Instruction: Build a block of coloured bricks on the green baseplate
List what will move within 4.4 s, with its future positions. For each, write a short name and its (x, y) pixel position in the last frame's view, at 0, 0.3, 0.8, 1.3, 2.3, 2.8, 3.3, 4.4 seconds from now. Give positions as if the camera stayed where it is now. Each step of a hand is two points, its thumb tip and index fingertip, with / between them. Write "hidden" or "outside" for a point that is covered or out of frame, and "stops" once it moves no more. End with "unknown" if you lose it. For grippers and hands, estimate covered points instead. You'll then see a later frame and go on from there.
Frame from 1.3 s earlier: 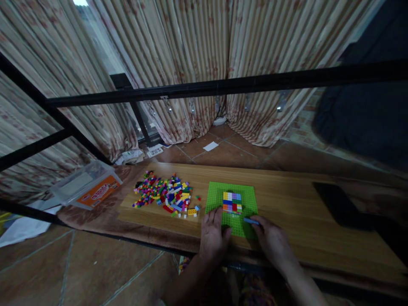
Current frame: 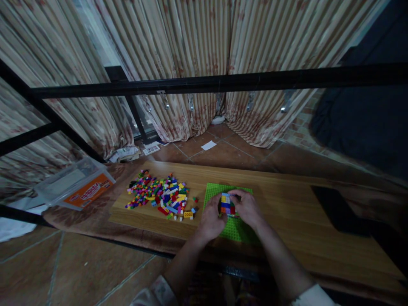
long light blue brick: hidden hidden hidden hidden hidden (174, 206) (213, 222) (230, 197)
left hand: (224, 214)/(224, 195) (224, 216)/(225, 195) (225, 216)/(223, 195) (190, 225)/(193, 213) (170, 210)/(173, 210) (175, 207)/(175, 206) (214, 225)/(217, 224) (226, 194)/(226, 193)
right hand: (231, 195)/(226, 195) (231, 196)/(226, 196) (231, 197)/(226, 196) (238, 206)/(236, 201) (186, 222)/(179, 218) (192, 223)/(184, 218) (218, 223)/(214, 222) (235, 198)/(234, 198)

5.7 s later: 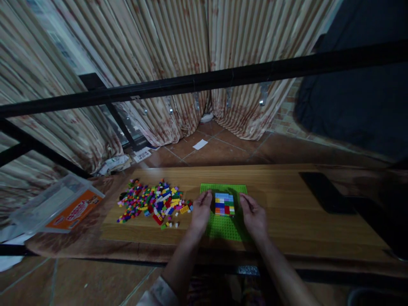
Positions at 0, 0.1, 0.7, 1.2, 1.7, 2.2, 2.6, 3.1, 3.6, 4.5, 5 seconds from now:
yellow brick: (184, 210) (184, 210) (184, 210) (184, 210) (186, 211) (201, 212) (229, 218) (239, 197) (232, 195) stops
left hand: (212, 194)/(214, 193) (210, 198)/(212, 195) (212, 210)/(212, 201) (173, 225)/(174, 217) (182, 215)/(186, 206) (200, 216)/(198, 214) (228, 222)/(226, 219) (217, 213)/(216, 209) (217, 208)/(216, 198) (233, 209)/(234, 197) (228, 214)/(229, 200)
right hand: (240, 199)/(237, 195) (241, 204)/(238, 197) (236, 208)/(236, 198) (242, 211)/(242, 202) (244, 210)/(242, 204) (236, 219)/(235, 207) (229, 228)/(226, 212) (237, 203)/(238, 194) (230, 201)/(230, 193) (230, 200)/(228, 195) (233, 203)/(232, 191)

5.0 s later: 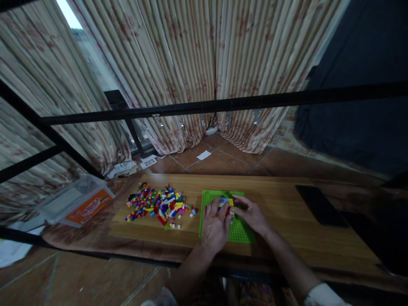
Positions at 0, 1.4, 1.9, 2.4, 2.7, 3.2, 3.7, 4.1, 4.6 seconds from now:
left hand: (227, 217)/(229, 204) (176, 228)/(181, 224) (172, 228)/(175, 227) (166, 215)/(166, 210) (166, 210)/(164, 209) (166, 209)/(166, 207) (164, 211)/(164, 205) (164, 208)/(165, 205) (198, 211)/(195, 210)
right hand: (233, 208)/(232, 197) (259, 224)/(259, 220) unknown

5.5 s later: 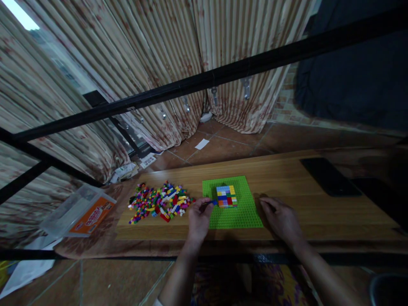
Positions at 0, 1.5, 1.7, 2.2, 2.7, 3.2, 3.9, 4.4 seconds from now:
dark blue brick: (214, 202) (223, 194) stops
left hand: (213, 204)/(212, 201) (225, 199)/(229, 192) (224, 201)/(228, 192) (222, 201)/(229, 194) (212, 208)/(218, 198) (199, 219)/(203, 217) (197, 211)/(193, 203) (190, 210)/(191, 203)

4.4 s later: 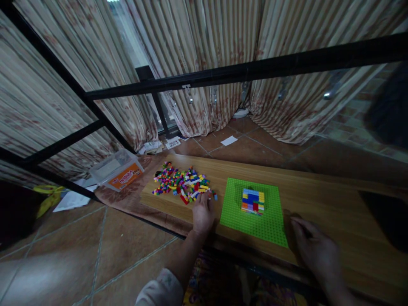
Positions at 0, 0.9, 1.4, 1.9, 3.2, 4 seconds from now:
left hand: (209, 200)/(212, 193) (211, 202)/(215, 199) (202, 205)/(206, 201) (192, 194)/(192, 184) (237, 197)/(238, 195) (233, 194)/(240, 194)

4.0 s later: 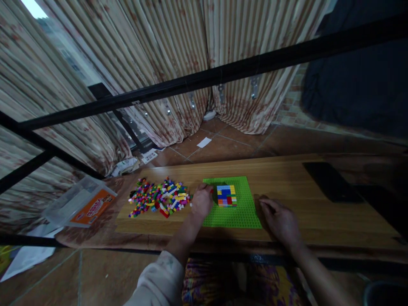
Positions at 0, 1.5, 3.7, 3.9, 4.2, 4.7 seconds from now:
small red brick: (212, 191) (220, 192) stops
left hand: (210, 195)/(217, 193) (220, 190)/(218, 188) (155, 213)/(155, 205) (156, 211)/(158, 204) (155, 208)/(158, 203) (159, 201)/(157, 195)

